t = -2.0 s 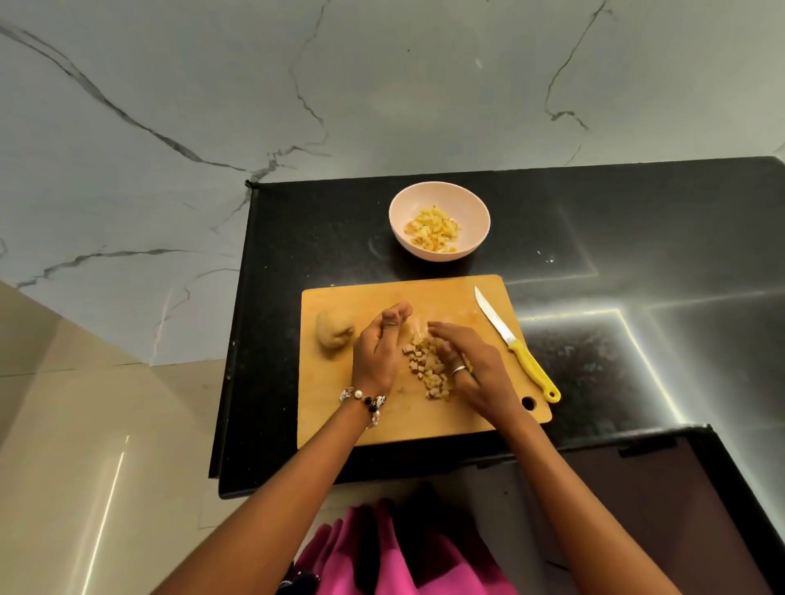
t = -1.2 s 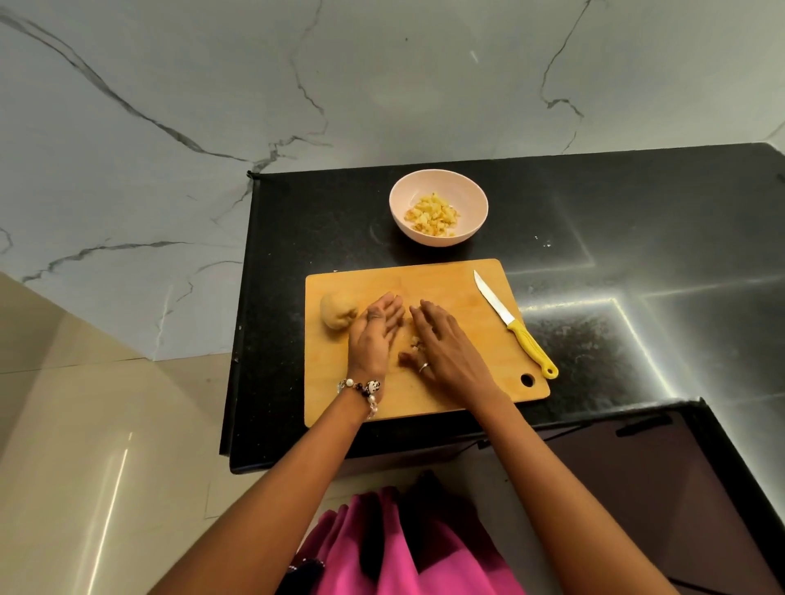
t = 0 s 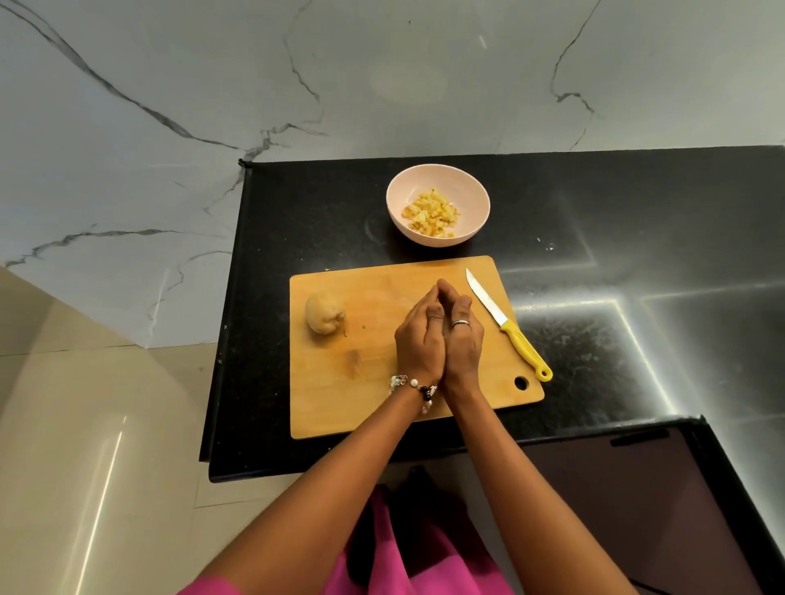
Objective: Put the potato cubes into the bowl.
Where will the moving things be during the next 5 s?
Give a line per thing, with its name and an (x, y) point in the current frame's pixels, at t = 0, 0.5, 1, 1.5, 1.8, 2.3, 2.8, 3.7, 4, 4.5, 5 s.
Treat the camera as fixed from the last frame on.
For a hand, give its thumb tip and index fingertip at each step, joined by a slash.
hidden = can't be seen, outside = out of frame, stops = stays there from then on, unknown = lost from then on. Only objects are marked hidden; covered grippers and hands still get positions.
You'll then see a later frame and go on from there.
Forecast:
handful of potato cubes: hidden (424, 326) (439, 239) (438, 204) (434, 215) stops
small bunch of potato cubes: hidden hidden (423, 343) (423, 343) (423, 343) (423, 343) (423, 343) hidden hidden hidden (441, 351)
left hand: (432, 302)/(434, 285) (383, 304)/(411, 286) (396, 217)/(425, 201) (390, 143)/(423, 151) (397, 134)/(417, 141) (377, 137)/(409, 131) (447, 193)/(447, 180) (385, 322)/(399, 301) (386, 333)/(400, 304) (387, 336)/(405, 309) (387, 330)/(407, 310)
right hand: (463, 298)/(441, 287) (468, 296)/(431, 283) (483, 209)/(452, 197) (470, 148)/(445, 149) (448, 177)/(442, 154) (462, 164)/(458, 148) (504, 136)/(479, 132) (422, 348)/(410, 314) (431, 389)/(408, 355) (443, 380)/(432, 373) (451, 361)/(436, 327)

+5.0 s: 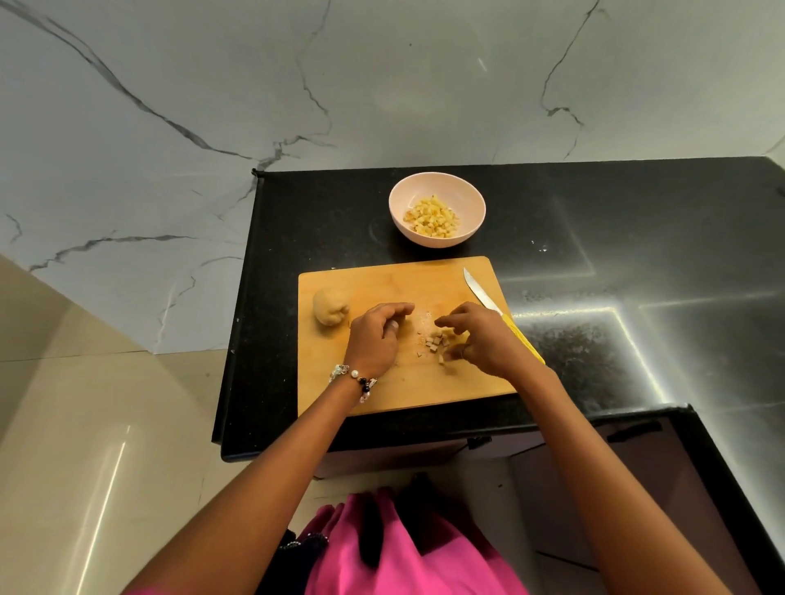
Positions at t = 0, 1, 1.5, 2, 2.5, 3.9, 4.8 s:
small bunch of potato cubes: (440, 342) (445, 271) (447, 234) (442, 214) hidden hidden hidden
left hand: (389, 322)/(408, 303) (386, 321)/(401, 305) (387, 288)/(398, 277) (384, 275)/(395, 267) (405, 305)/(412, 291) (389, 332)/(402, 325) (435, 350)/(436, 333)
right hand: (450, 350)/(435, 319) (437, 362)/(435, 366) (441, 230)/(439, 224) (440, 212)/(436, 204) (447, 300)/(437, 295) (439, 380)/(434, 371) (461, 318)/(451, 310)

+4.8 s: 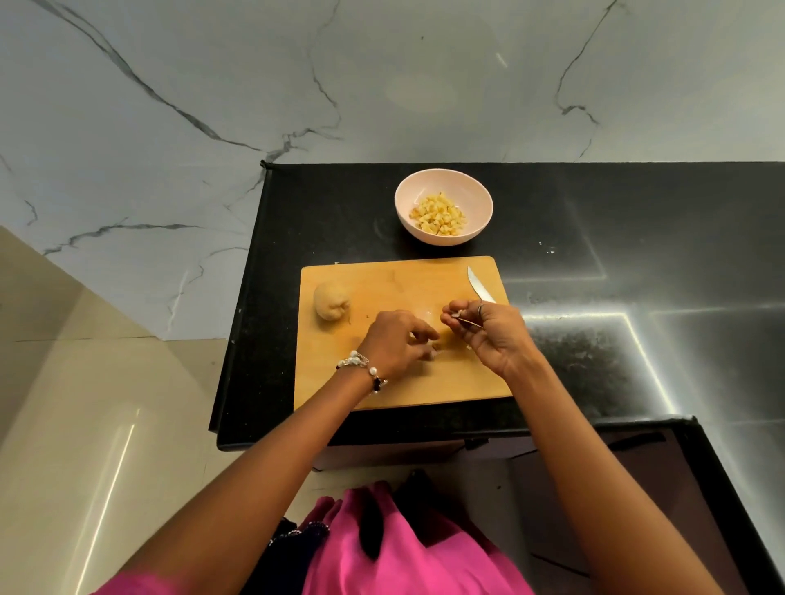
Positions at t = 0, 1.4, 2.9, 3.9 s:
left hand: (434, 349)/(436, 333) (395, 325)/(404, 319) (396, 281)/(401, 276) (428, 204)/(436, 194)
right hand: (461, 318)/(451, 310) (422, 345)/(415, 340) (450, 271)/(448, 262) (456, 201)/(454, 197)

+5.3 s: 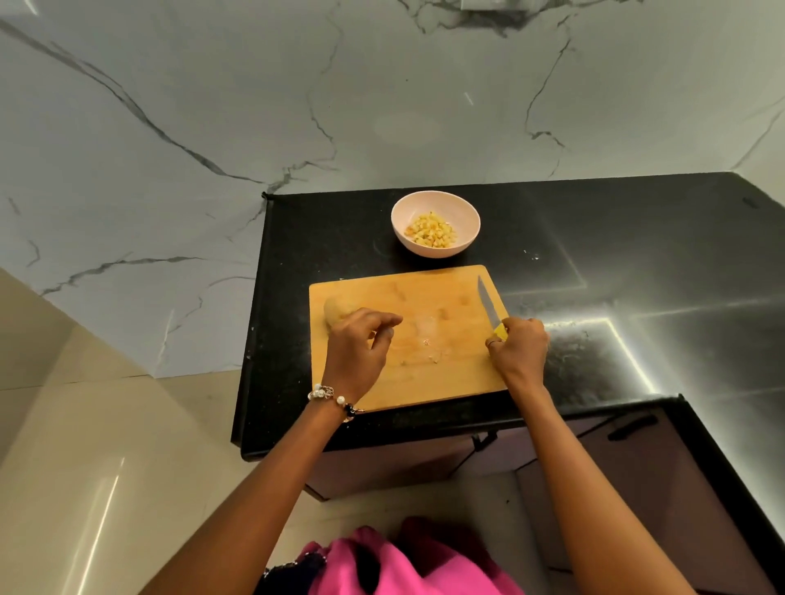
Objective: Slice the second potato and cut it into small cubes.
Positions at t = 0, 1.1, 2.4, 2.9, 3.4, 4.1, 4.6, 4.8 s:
yellow-handled knife: (497, 325) (467, 316) (444, 315) (441, 317) (436, 310) (431, 307) (435, 334) (449, 328)
potato: (337, 313) (406, 314) (416, 306) stops
left hand: (389, 326)/(399, 316) (391, 319)/(415, 290) (417, 308)/(417, 279) (415, 315)/(418, 284) (410, 318)/(417, 285) stops
right hand: (493, 340)/(503, 341) (465, 320)/(465, 315) (448, 329)/(450, 306) (449, 335)/(449, 307) (446, 334)/(445, 300) (443, 331)/(444, 302) (449, 389)/(451, 345) (464, 359)/(464, 322)

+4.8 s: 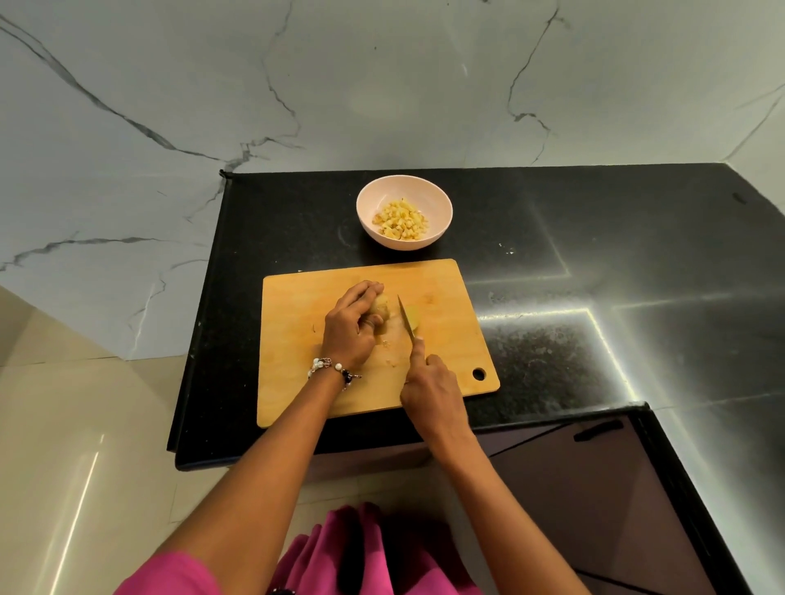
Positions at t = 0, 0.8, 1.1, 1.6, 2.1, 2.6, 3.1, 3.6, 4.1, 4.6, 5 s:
yellow-handled knife: (410, 330) (405, 319) (398, 318) (386, 305) (390, 325) (404, 322) (399, 315) (390, 312) (382, 304) (384, 321) (390, 330)
potato end slice: (412, 319) (439, 303) stops
round potato slice: hidden hidden hidden hidden hidden (401, 306) (421, 288) stops
right hand: (423, 366)/(425, 325) (411, 332)/(411, 309) (402, 335)/(406, 307) (394, 333)/(398, 298) (399, 356)/(401, 317) (419, 352)/(418, 312) (403, 330)/(406, 303) (396, 336)/(398, 301) (391, 333)/(392, 300) (394, 357)/(394, 321) (406, 360)/(403, 321)

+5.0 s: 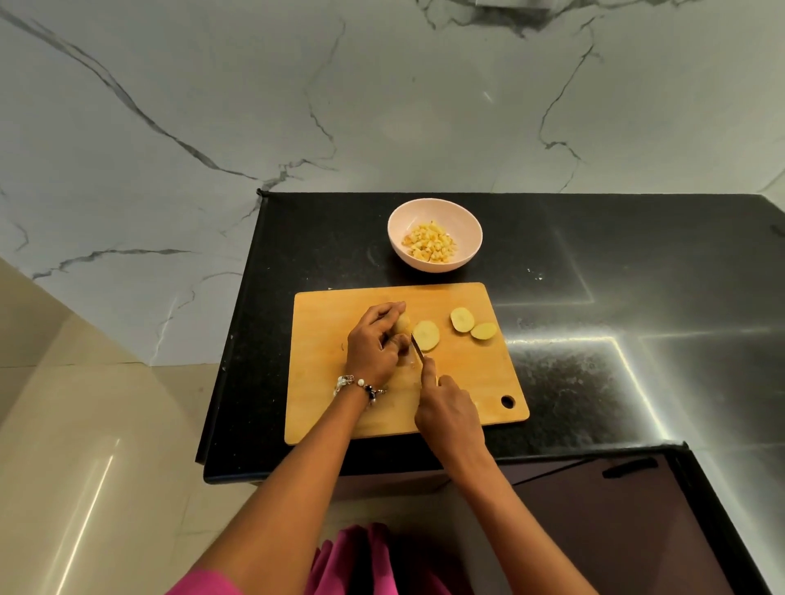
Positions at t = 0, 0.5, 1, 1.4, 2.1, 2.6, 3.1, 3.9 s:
yellow-handled knife: (420, 352) (429, 336) (418, 334) (414, 329) (407, 330) (412, 358) (435, 340) (415, 335)
round potato slice: (462, 319) (462, 319) (462, 319) (462, 319) (462, 319) (462, 319) (489, 310) (489, 307)
round potato slice: (426, 335) (450, 321) (450, 321) (450, 321) (450, 321) (450, 321) (468, 316) (467, 315)
round potato slice: hidden hidden hidden hidden hidden (413, 330) (445, 322) (444, 322)
right hand: (434, 383)/(432, 343) (433, 352)/(434, 325) (424, 356)/(426, 322) (423, 359)/(427, 318) (418, 354)/(418, 325) (426, 420)/(425, 374) (443, 361)/(444, 329) (419, 360)/(422, 325)

